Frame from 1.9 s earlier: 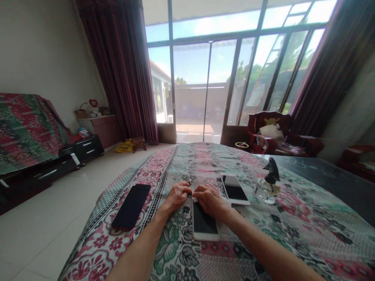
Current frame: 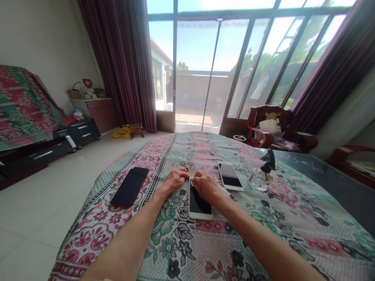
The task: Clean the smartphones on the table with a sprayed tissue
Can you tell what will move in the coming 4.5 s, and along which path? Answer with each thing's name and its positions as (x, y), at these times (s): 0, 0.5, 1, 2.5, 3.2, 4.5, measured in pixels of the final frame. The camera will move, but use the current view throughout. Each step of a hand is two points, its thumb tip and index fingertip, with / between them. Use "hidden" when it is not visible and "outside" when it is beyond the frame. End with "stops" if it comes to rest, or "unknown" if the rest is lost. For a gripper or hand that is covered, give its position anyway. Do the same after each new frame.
white tissue: (192, 183) (207, 189) (206, 192) (190, 180) (198, 219) (203, 199)
right hand: (193, 181)/(194, 188) (208, 190)/(207, 196) (209, 191)/(203, 193) (192, 182)/(189, 185) (202, 220)/(196, 227) (208, 200)/(202, 204)

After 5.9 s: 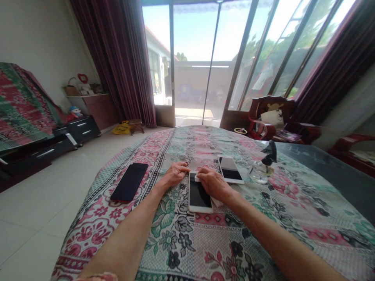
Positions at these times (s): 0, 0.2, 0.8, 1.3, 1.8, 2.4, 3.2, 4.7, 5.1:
white tissue: (197, 178) (191, 176) (207, 185) (195, 179) (210, 189) (199, 179) (191, 175) (231, 229) (237, 234)
right hand: (200, 178)/(197, 183) (195, 176)/(192, 181) (211, 185)/(207, 190) (198, 179)/(192, 180) (214, 188)/(207, 191) (202, 181)/(197, 181) (193, 174)/(190, 180) (210, 195)/(203, 197) (214, 200)/(208, 205)

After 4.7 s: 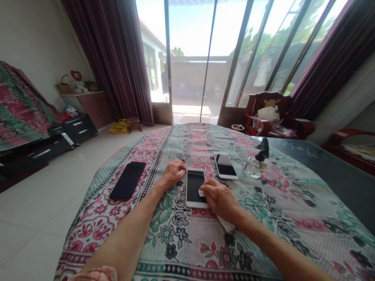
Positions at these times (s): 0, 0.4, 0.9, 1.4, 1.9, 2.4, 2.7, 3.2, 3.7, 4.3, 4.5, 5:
white tissue: (225, 222) (230, 226) (202, 178) (221, 204) (221, 211) (216, 204) (220, 211) (212, 200) (224, 226) (223, 214) (215, 201) (215, 204)
white smartphone: (196, 188) (196, 188) (201, 196) stops
left hand: (182, 171)/(187, 171) (185, 173)/(191, 173) (188, 174)/(193, 175) stops
right hand: (205, 191)/(199, 193) (209, 196)/(204, 200) (204, 179)/(200, 182) (199, 179)/(199, 183) (197, 182)/(198, 188) (194, 179)/(195, 184) (195, 184)/(196, 189) (192, 175)/(194, 178) (195, 195)/(197, 201) (199, 185)/(201, 189) (195, 175)/(196, 180) (193, 178)/(195, 182)

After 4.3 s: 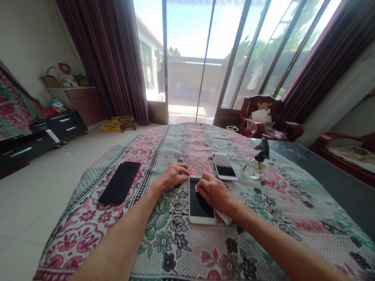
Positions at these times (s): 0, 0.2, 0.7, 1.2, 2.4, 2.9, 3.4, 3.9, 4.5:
white tissue: (224, 217) (214, 203) (215, 207) (221, 230) (235, 241) (250, 228) (236, 225) (226, 216) (222, 221)
right hand: (198, 187)/(200, 191) (193, 176)/(195, 181) (192, 179)/(193, 183) (190, 197)/(193, 202) (194, 213)/(195, 219) (214, 203)/(218, 211) (211, 195)/(211, 202) (205, 187)/(205, 194) (198, 191)/(201, 197)

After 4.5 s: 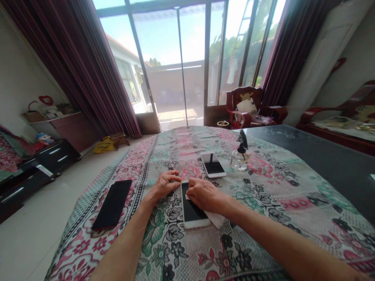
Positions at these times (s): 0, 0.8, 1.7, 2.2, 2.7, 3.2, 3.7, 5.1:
white tissue: (216, 219) (203, 206) (202, 205) (213, 203) (217, 207) (224, 220) (211, 220) (208, 225)
right hand: (189, 195)/(193, 200) (183, 184)/(184, 187) (183, 181)/(185, 183) (194, 178)/(196, 181) (197, 183)/(197, 185) (197, 194)/(200, 200) (187, 192)/(189, 196) (181, 199)/(186, 204)

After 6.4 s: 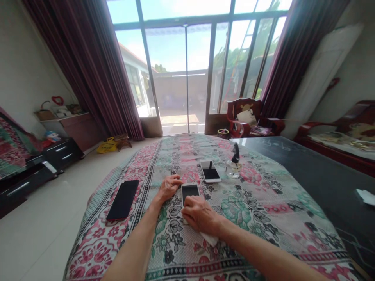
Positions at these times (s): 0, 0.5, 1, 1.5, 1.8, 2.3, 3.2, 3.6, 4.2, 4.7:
white tissue: (209, 237) (222, 232) (218, 226) (213, 217) (216, 215) (214, 211) (216, 200) (204, 194) (204, 204) (205, 205)
right hand: (184, 214)/(187, 218) (196, 209)/(195, 213) (196, 200)/(197, 204) (192, 194)/(193, 198) (195, 192)/(196, 196) (197, 189)/(198, 195) (190, 201)/(187, 201) (194, 193)/(188, 192) (195, 191)/(193, 195) (196, 191)/(195, 195)

